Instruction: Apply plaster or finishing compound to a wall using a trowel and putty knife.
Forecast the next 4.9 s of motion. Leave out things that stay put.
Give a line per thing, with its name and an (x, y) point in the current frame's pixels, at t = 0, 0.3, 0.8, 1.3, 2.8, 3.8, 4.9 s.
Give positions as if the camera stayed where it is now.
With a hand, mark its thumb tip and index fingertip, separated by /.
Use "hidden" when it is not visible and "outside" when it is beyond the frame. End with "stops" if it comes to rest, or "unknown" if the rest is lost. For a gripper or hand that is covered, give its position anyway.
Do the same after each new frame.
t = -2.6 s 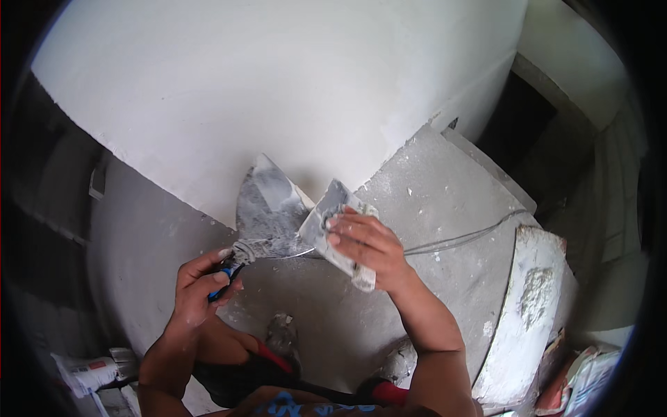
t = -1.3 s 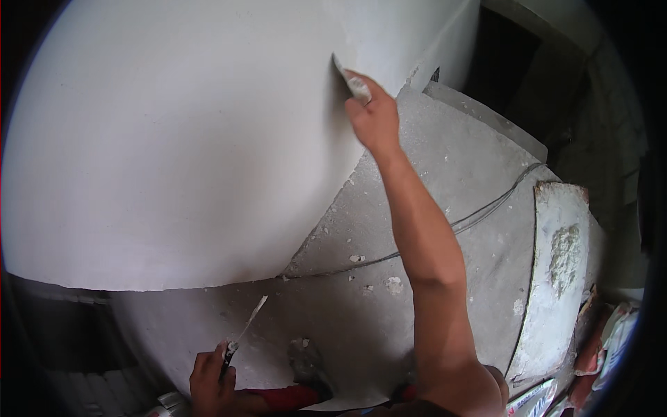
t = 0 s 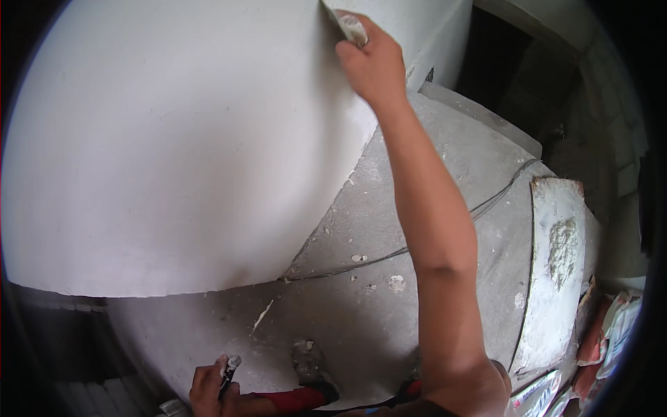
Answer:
wide putty knife with black and blue handle: (248, 337) (257, 336) (254, 331) (259, 327) (246, 355) (323, 306) (201, 315)
rectangular metal trowel with wooden grip: (343, 23) (275, 202) (369, 101) (375, 145) (239, 204) (493, 204) (459, 187)
left hand: (232, 385)/(222, 360) (232, 383)/(225, 358) (233, 377)/(227, 354) (237, 373)/(231, 348) (224, 394)/(217, 374) (300, 330)/(293, 314) (185, 331)/(134, 269)
right hand: (337, 50)/(337, 20) (293, 224)/(271, 192) (368, 122)/(367, 97) (386, 124)/(386, 125) (251, 233)/(227, 201) (490, 183)/(497, 175) (455, 167)/(460, 161)

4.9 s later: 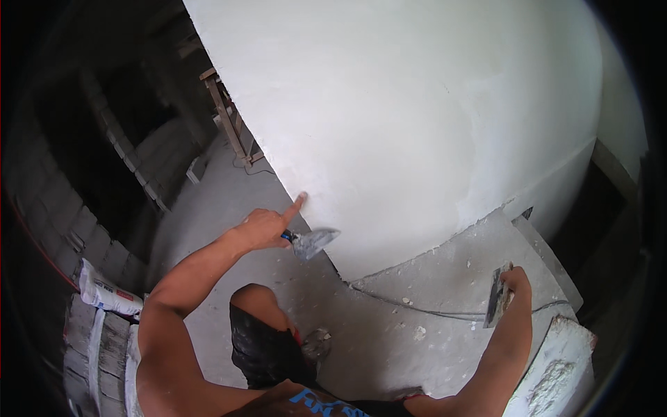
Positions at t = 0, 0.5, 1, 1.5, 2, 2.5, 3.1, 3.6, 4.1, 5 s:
wide putty knife with black and blue handle: (308, 243) (327, 241) (225, 146) (254, 174) (381, 152) (349, 121) (414, 198) (405, 239) (408, 273) (492, 332)
rectangular metal trowel with wooden grip: (498, 296) (500, 294) (496, 301) (506, 278) (458, 149) (459, 190) (436, 232) (568, 396) outside (554, 398)
left hand: (286, 245)/(298, 191) (294, 263)/(294, 248) (206, 191)/(209, 189) (233, 215)/(238, 216) (337, 181)/(342, 196) (303, 177)/(317, 171) (371, 213)/(380, 194) (372, 245)/(383, 232) (379, 273)/(387, 263) (464, 324)/(465, 327)
right hand: (503, 278)/(508, 278) (504, 278)/(509, 278) (501, 286)/(508, 286) (504, 268)/(507, 266) (470, 181)/(475, 156) (468, 187)/(468, 177) (467, 200)/(455, 196) (562, 405)/(569, 401) outside (550, 416)/(567, 402)

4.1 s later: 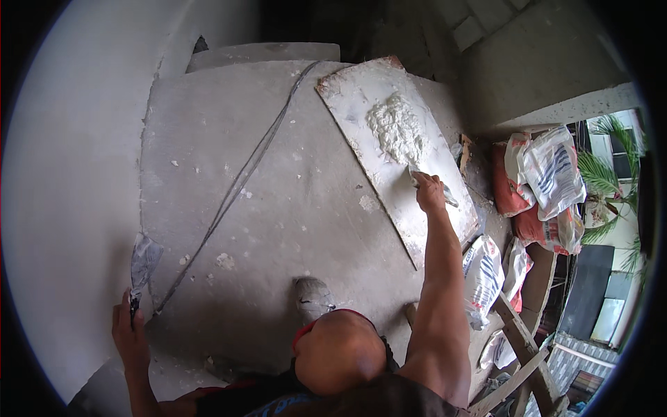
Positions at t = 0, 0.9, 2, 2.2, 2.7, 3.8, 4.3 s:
wide putty knife with black and blue handle: (143, 266) (258, 211) (95, 234) (78, 224) (138, 302) hidden hidden
rectangular metal trowel with wooden grip: (429, 183) (439, 168) (156, 259) (38, 200) hidden hidden hidden
left hand: (135, 311)/(126, 292) (219, 254)/(228, 243) (103, 287)/(72, 285) (108, 292)/(90, 267) (146, 335)/(130, 304) unknown
right hand: (422, 183)/(415, 172) (461, 185)/(467, 157) (161, 175)/(130, 179) unknown

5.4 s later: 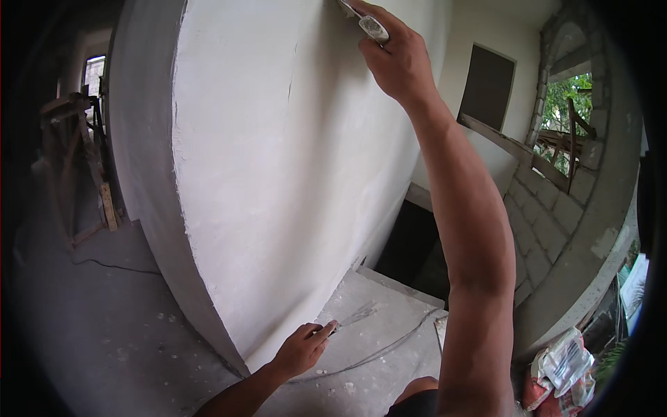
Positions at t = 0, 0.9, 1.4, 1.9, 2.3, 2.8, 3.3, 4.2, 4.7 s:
wide putty knife with black and blue handle: (351, 318) (349, 325) (346, 298) (329, 284) (346, 291) (345, 296) (349, 316) (365, 332) (354, 332)
rectangular metal trowel with wooden grip: (362, 18) (327, 45) (381, 219) (378, 301) (400, 290) (394, 303) outside (318, 8) (275, 227)
left hand: (327, 343)/(334, 323) (326, 348)/(333, 326) (323, 336)/(320, 317) (304, 331)/(313, 312) (317, 345)/(316, 316) (307, 330)/(320, 315) (320, 344)/(330, 325) (334, 355)/(349, 337) (328, 357)/(339, 337)
right hand: (373, 45)/(354, 8) (348, 87)/(319, 50) (392, 245)/(372, 208) (389, 332)/(375, 317) (409, 288)/(403, 272) (422, 281)/(408, 272) (368, 7)/outside (327, 47)/outside (284, 254)/(239, 223)

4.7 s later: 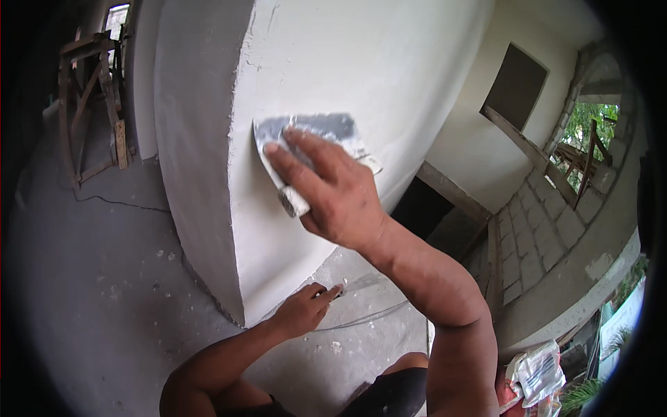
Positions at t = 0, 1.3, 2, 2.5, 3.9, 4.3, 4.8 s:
wide putty knife with black and blue handle: (355, 285) (374, 266) (356, 263) (353, 268) (358, 279) (323, 289) (322, 249)
rectangular metal trowel with wooden grip: (311, 153) (388, 277) (410, 30) (320, 13) (294, 96) (316, 237) (396, 240)
left hand: (326, 307)/(341, 288) (327, 289)/(336, 269) (321, 289)/(336, 269) (318, 294)/(334, 274) (323, 303)/(337, 282) (312, 306)/(317, 287) (271, 300)/(288, 269)
right hand: (311, 183)/(279, 142) (411, 256)/(403, 247) (411, 63)/(407, 11) (335, 44)/outside (307, 137)/(273, 90) (322, 265)/(305, 241) (390, 271)/(383, 255)

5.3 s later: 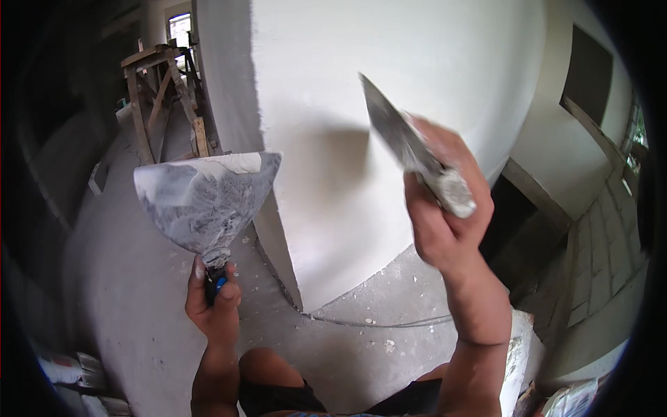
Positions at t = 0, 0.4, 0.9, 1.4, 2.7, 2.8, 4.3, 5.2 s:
wide putty knife with black and blue handle: (211, 208) (332, 261) (254, 254) (226, 258) (207, 258) (214, 262) (194, 291) (199, 285)
rectangular metal trowel with wooden grip: (409, 144) (368, 258) (339, 99) (339, 89) (332, 281) (336, 280) (326, 198) (339, 265)
left hand: (227, 285)/(204, 254) (275, 280)/(286, 275) (246, 305)/(229, 282) (233, 309)/(214, 288) (219, 310)/(204, 293) (220, 316)/(207, 299) (213, 333)/(202, 316) (216, 326)/(207, 312)
right hand: (412, 182)/(405, 133) (400, 246)/(378, 217) (354, 120)/(328, 87) (358, 125)/(320, 80) (335, 301)/(323, 278) (344, 298)/(335, 271) (319, 219)/(295, 192) (333, 291)/(314, 266)

